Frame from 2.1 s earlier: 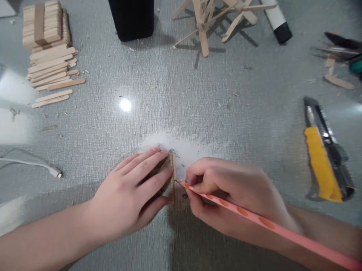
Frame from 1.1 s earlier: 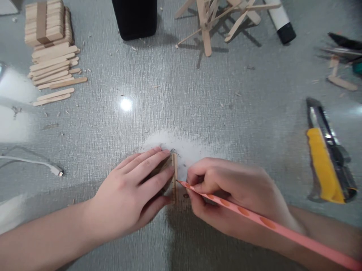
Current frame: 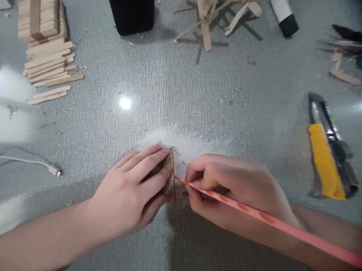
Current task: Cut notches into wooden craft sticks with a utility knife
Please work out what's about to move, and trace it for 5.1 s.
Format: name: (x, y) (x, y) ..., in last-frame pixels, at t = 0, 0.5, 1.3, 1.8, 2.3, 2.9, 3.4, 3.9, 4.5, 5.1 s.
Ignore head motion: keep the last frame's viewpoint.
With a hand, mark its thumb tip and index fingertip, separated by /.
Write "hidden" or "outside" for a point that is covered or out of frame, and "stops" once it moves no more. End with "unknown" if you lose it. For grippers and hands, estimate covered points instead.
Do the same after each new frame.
pink pencil: (266, 218) (267, 217) (271, 218) (277, 206) (278, 206) (224, 212) (230, 216) (232, 220) stops
wooden craft stick: (173, 178) (173, 178) (173, 179) (174, 179) (172, 184) (169, 183) (168, 180) (164, 179) (167, 178) (167, 177)
left hand: (167, 192)/(174, 169) (166, 191)/(174, 170) (167, 193)/(172, 170) (167, 193)/(173, 170) (166, 197)/(170, 176) (165, 196)/(171, 182) (159, 193)/(168, 178) (164, 193)/(167, 184) (168, 204)/(170, 182) (166, 197)/(170, 184)
right hand: (191, 181)/(210, 195) (190, 180)/(211, 194) (192, 182)/(208, 199) (194, 179)/(209, 196) (195, 180)/(208, 195) (194, 174)/(175, 169) (196, 172)/(174, 171) (197, 171)/(176, 172) (196, 173)/(175, 172) (195, 173)/(176, 173)

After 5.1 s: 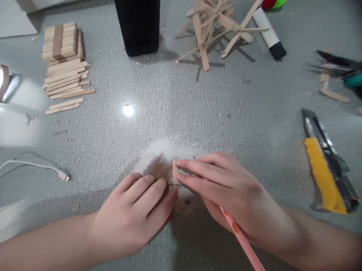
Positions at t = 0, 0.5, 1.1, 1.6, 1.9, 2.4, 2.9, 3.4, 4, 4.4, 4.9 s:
pink pencil: (235, 227) (250, 234) (256, 210) (254, 209) (255, 210) (255, 212) (259, 215) (257, 211) stops
right hand: (197, 182)/(179, 181) (202, 184)/(183, 186) (192, 187)/(206, 200) (192, 186)/(205, 200) (192, 185)/(206, 200) (193, 186)/(208, 201) stops

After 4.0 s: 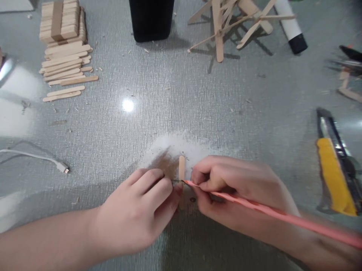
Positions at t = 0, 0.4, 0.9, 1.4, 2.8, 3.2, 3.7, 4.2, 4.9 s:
pink pencil: (273, 213) (273, 211) (271, 213) (273, 213) (277, 222) (276, 222) (274, 222) stops
left hand: (175, 202)/(179, 191) (177, 201)/(179, 191) (176, 201)/(178, 191) (174, 204)/(177, 195) (176, 209)/(179, 195) (176, 209)/(178, 194) (177, 209)/(179, 194) (178, 209)/(179, 194) (172, 205)/(177, 196)
right hand: (197, 182)/(220, 200) (198, 183)/(216, 198) (198, 182)/(220, 199) (203, 188)/(221, 202) stops

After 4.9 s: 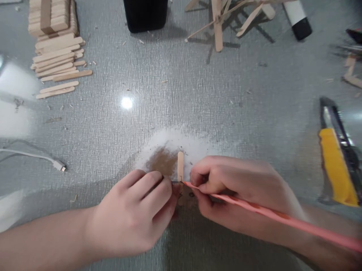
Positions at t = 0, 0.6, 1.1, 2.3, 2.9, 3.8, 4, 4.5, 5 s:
pink pencil: (273, 215) (273, 213) (274, 213) (237, 227) (235, 224) (291, 239) (302, 228) (295, 226) (293, 225)
left hand: (171, 201)/(176, 192) (172, 202)/(176, 191) (173, 202)/(177, 191) (169, 189)/(178, 184) (168, 189)/(178, 182) (165, 189)/(178, 180) stops
right hand: (200, 185)/(216, 199) (201, 183)/(219, 200) (200, 183)/(217, 199) (202, 171)/(177, 165) (201, 172)/(177, 166) (216, 178)/(192, 171) (217, 181)/(208, 186) (204, 185)/(215, 200) (203, 183)/(214, 199)

